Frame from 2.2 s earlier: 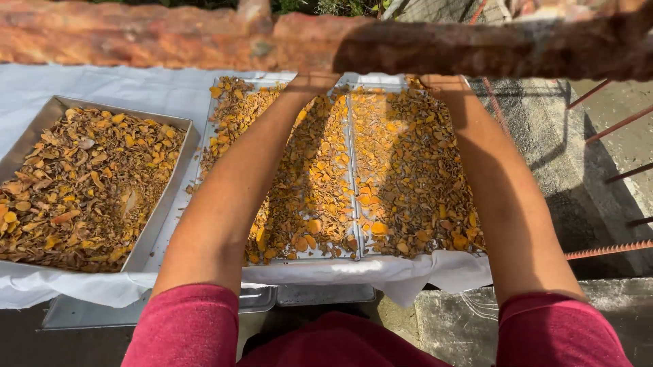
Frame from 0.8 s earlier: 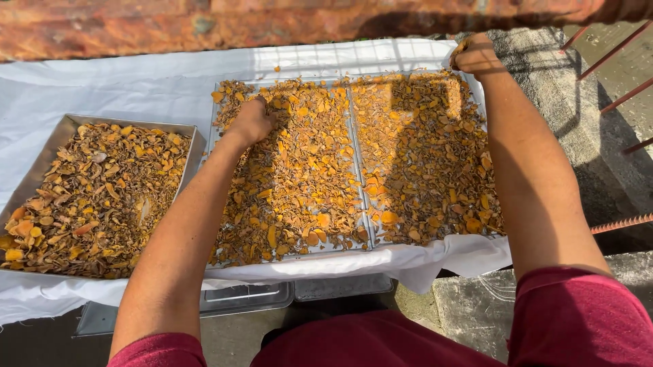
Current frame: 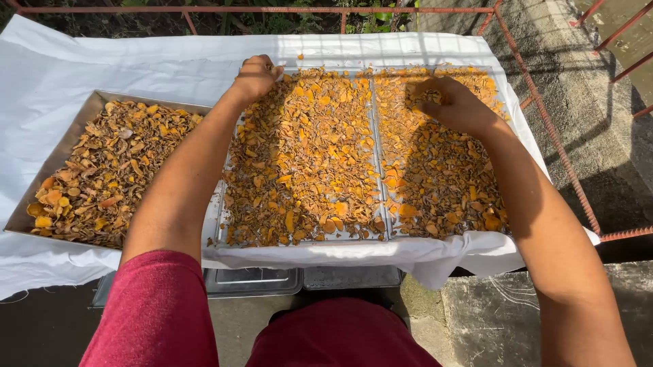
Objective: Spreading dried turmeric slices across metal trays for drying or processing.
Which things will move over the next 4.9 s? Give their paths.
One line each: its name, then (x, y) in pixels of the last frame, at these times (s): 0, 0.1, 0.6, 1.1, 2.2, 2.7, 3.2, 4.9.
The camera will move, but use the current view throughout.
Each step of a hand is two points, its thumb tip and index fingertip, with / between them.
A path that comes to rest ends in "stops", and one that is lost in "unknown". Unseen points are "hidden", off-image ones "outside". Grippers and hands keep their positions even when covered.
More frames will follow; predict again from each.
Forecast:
deep square metal pan of turmeric slices: (114, 171) (114, 171) (114, 171) (114, 171) (114, 171) (129, 176) (97, 156) (66, 163)
left hand: (281, 67)/(273, 71) (281, 59)/(275, 67) (280, 46)/(284, 52) (296, 48)/(290, 51) (171, 220)/(155, 198) (69, 181)/(64, 198) (18, 162)/(38, 183) outside
right hand: (423, 103)/(416, 91) (426, 124)/(415, 111) (460, 158)/(452, 152) (460, 165)/(451, 157) (200, 195)/(183, 173) (197, 193)/(222, 174) (187, 155)/(202, 144) (399, 130)/(397, 132)

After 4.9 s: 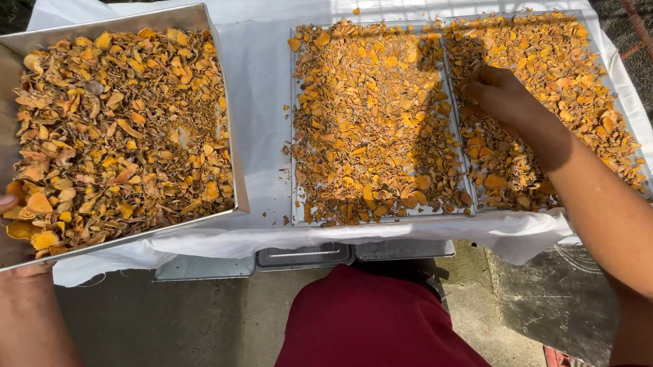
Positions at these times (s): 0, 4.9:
flat metal tray of turmeric slices: (375, 122) (348, 49)
right hand: (465, 86)/(460, 89) (444, 68)/(453, 52)

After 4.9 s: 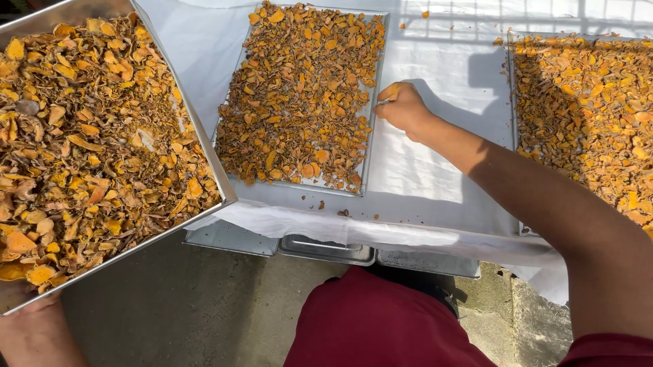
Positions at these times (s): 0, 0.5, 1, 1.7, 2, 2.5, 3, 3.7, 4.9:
deep square metal pan of turmeric slices: hidden (89, 147) (96, 146) (110, 150) (106, 149) (96, 148) (106, 146) (110, 152) (39, 137)
flat metal tray of turmeric slices: (303, 97) (290, 87) (288, 84) (288, 85) (285, 82) (282, 86) (243, 84) (206, 81) hidden
flat metal tray of turmeric slices: (597, 127) (597, 127) (597, 127) (597, 127) (597, 127) (597, 127) (597, 127) (597, 127) (438, 115)
right hand: (374, 109)/(381, 96) (358, 114)/(366, 85) (351, 112)/(363, 89) (365, 111)/(380, 92) (365, 110)/(371, 86) (338, 109)/(344, 89) (293, 105)/(298, 91) (245, 108)/(248, 93) (502, 122)/(507, 114)

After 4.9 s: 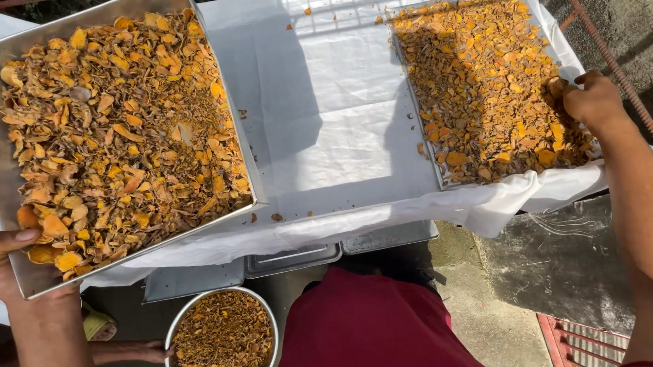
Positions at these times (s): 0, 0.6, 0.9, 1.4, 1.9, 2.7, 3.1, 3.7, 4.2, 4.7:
deep square metal pan of turmeric slices: (124, 141) (99, 159) (99, 166) (101, 167) (115, 165) (124, 160) (124, 158) (125, 157) (123, 161) (133, 160)
flat metal tray of turmeric slices: (488, 90) (489, 70) (464, 47) (449, 43) (435, 28) (448, 18) (456, 18) (417, 23) (425, 33) (397, 41)
left hand: (35, 224)/(36, 205) (17, 265)/(15, 211) (22, 274)/(18, 224) (29, 268)/(24, 215) (48, 261)/(47, 217) (61, 253)/(54, 205) (64, 249)/(54, 207) (61, 249)/(57, 204) (62, 250)/(58, 207) (73, 249)/(70, 207)
right hand: (569, 91)/(575, 82) (599, 68)/(587, 57) (580, 49)/(570, 30) (573, 53)/(563, 25) (563, 31)/outside outside outside outside outside outside

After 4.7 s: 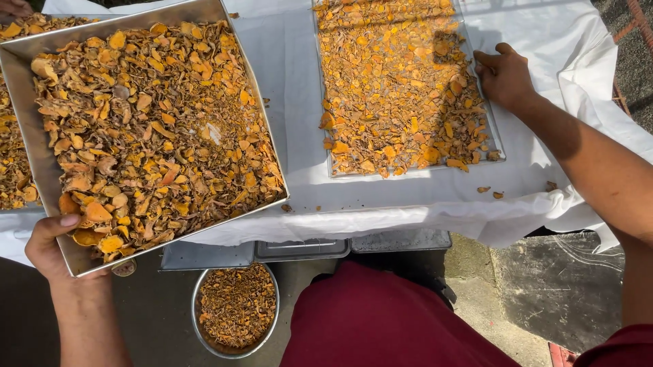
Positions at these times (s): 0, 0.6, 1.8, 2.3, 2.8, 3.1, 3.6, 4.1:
deep square metal pan of turmeric slices: (148, 137) (151, 135) (117, 117) (123, 108) (126, 110) (137, 109) (136, 107) (129, 111)
flat metal tray of turmeric slices: (402, 86) (391, 92) (340, 109) (336, 105) (314, 104) (293, 95) (208, 215) (208, 215)
left hand: (73, 219)/(66, 172) (77, 216)/(70, 163) (17, 210)/(4, 134) (25, 200)/(20, 132) (32, 204)/(21, 130) (40, 205)/(29, 128) (73, 236)/(22, 206) (6, 215)/(9, 147)
right hand: (482, 66)/(476, 52) (471, 75)/(465, 61) (422, 119)/(417, 105) (417, 123)/(414, 110) (391, 120)/(391, 107) (367, 112)/(370, 117) (337, 100)/(337, 74) (493, 110)/(487, 90)

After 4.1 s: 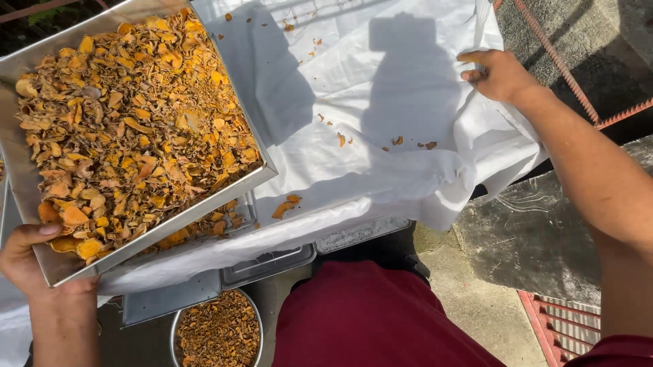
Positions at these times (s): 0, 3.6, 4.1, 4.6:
deep square metal pan of turmeric slices: (131, 141) (156, 141) (166, 134) (169, 127)
empty flat grey metal tray: (362, 233) (449, 84) (427, 84) (416, 86)
left hand: (52, 225)/(53, 181) (59, 204)/(73, 189) (60, 194)/(95, 177) (154, 224)/(104, 205)
right hand: (470, 74)/(460, 56) (511, 114)/(515, 127) (488, 123)/(491, 123) (433, 175)/(437, 176)

